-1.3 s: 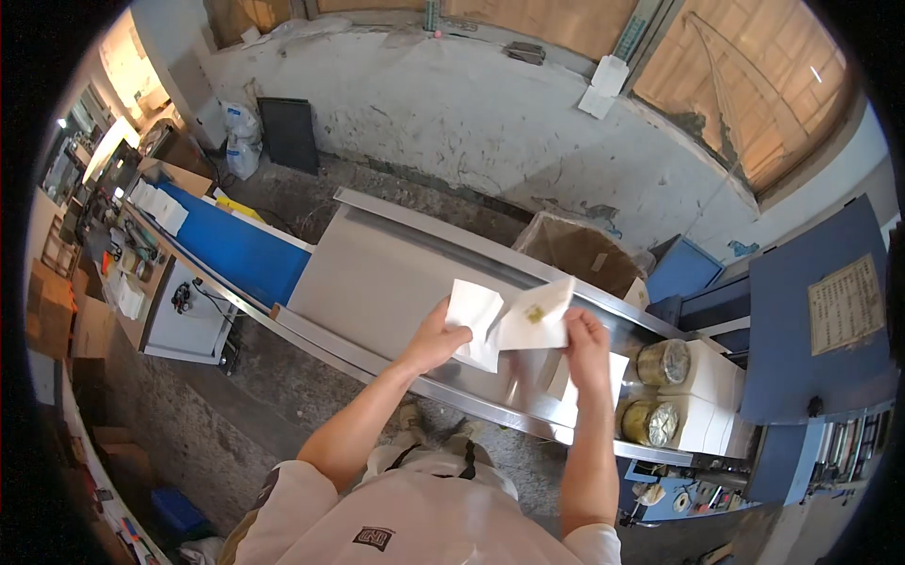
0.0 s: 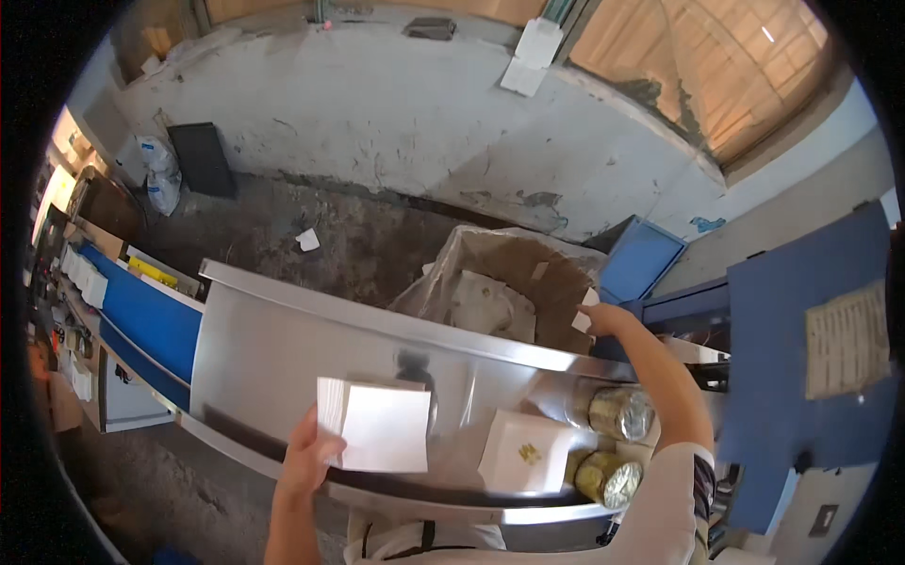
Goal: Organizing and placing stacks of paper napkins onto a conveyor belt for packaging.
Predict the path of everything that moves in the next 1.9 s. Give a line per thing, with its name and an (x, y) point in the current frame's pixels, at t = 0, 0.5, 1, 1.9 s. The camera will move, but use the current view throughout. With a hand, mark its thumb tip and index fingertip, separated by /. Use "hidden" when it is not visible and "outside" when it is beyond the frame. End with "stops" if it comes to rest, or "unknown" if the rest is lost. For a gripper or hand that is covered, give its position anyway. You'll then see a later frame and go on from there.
stack of white paper napkins: (376, 425) (391, 425) (377, 412) (390, 462)
single white napkin with gold print: (585, 311) (560, 287) hidden hidden
left hand: (345, 447)/(341, 400) (354, 445)/(350, 402) (374, 420)/(371, 385) (372, 461)/(379, 416)
right hand: (596, 331)/(586, 306) (567, 302)/(561, 291) (430, 421)/(434, 398) (471, 452)/(425, 426)

